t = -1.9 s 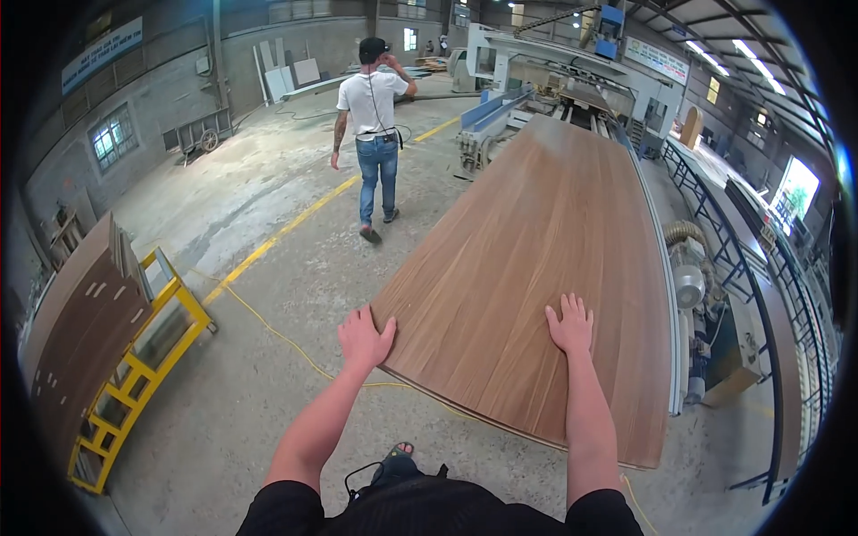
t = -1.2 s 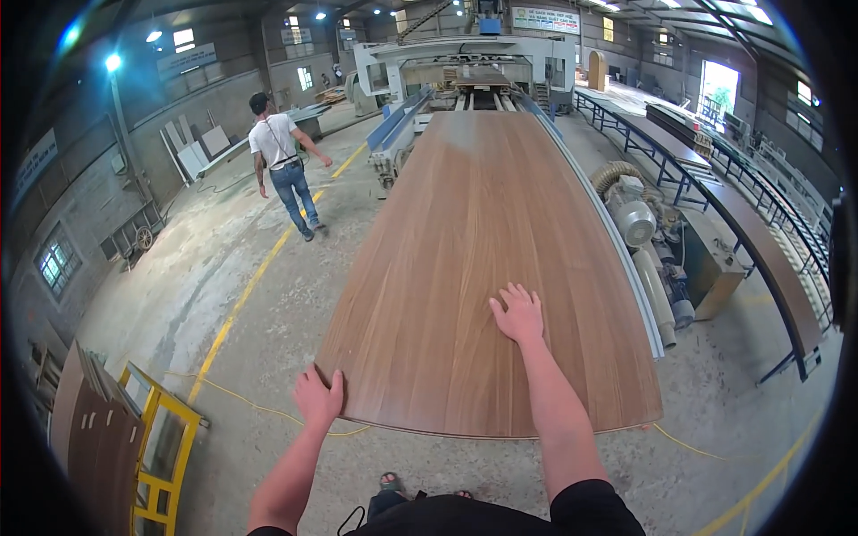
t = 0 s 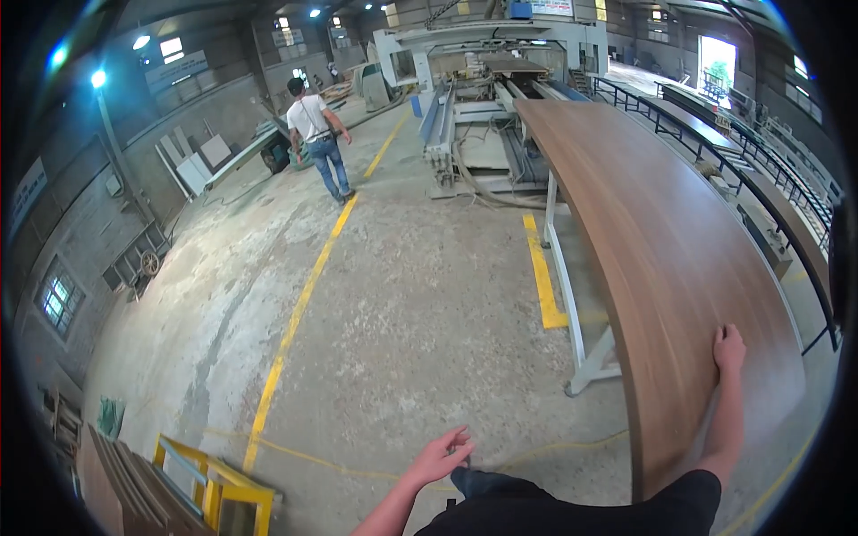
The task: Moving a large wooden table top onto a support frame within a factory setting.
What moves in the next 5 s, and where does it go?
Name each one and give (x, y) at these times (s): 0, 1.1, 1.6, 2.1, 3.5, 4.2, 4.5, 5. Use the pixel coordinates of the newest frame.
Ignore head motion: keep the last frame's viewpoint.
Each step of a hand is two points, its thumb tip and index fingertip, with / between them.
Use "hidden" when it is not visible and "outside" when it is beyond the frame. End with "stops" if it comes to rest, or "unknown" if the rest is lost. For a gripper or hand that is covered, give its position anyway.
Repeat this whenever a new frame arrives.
large brown wooden table top: (650, 228) (577, 133) (565, 113) (581, 126) (621, 173) (617, 161) (610, 159) (570, 116)
left hand: (472, 444)/(466, 426) (396, 215)/(390, 216) (495, 141)/(492, 140) (538, 119)/(538, 118) (539, 118)/(531, 121) (544, 117)/(535, 120) (537, 116)/(526, 116) (417, 242)/(409, 248)
right hand: (718, 323)/(726, 320) (578, 204)/(592, 202) (598, 219)/(607, 226) (580, 178)/(585, 180) (595, 205)/(601, 205) (605, 248)/(618, 256) (612, 245)/(623, 253) (602, 250)/(618, 251)

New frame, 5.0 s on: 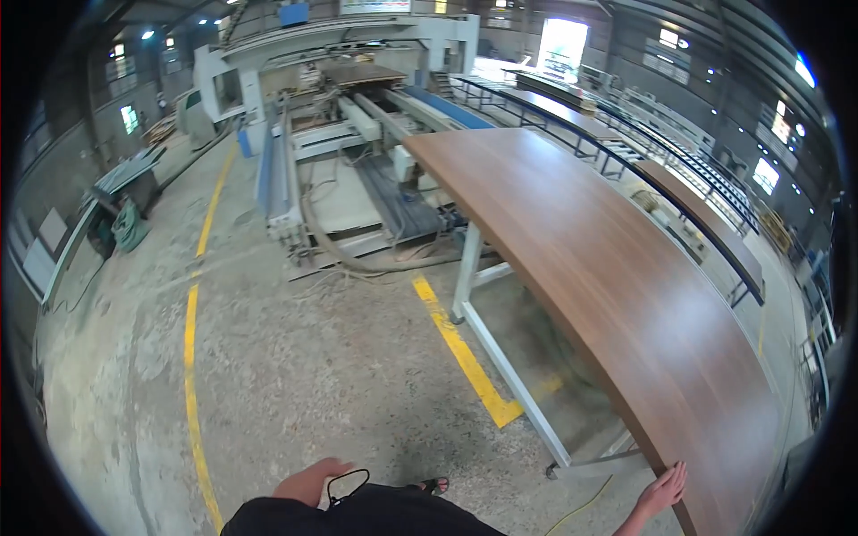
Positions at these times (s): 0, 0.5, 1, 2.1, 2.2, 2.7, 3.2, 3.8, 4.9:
large brown wooden table top: (623, 268) (597, 307) (619, 339) stops
left hand: (359, 463)/(341, 459) (307, 509)/(295, 506) (291, 521)/(280, 518) (315, 512)/(304, 506) unknown
right hand: (669, 468)/(681, 460) (653, 469)/(682, 455) (645, 472)/(677, 457) unknown

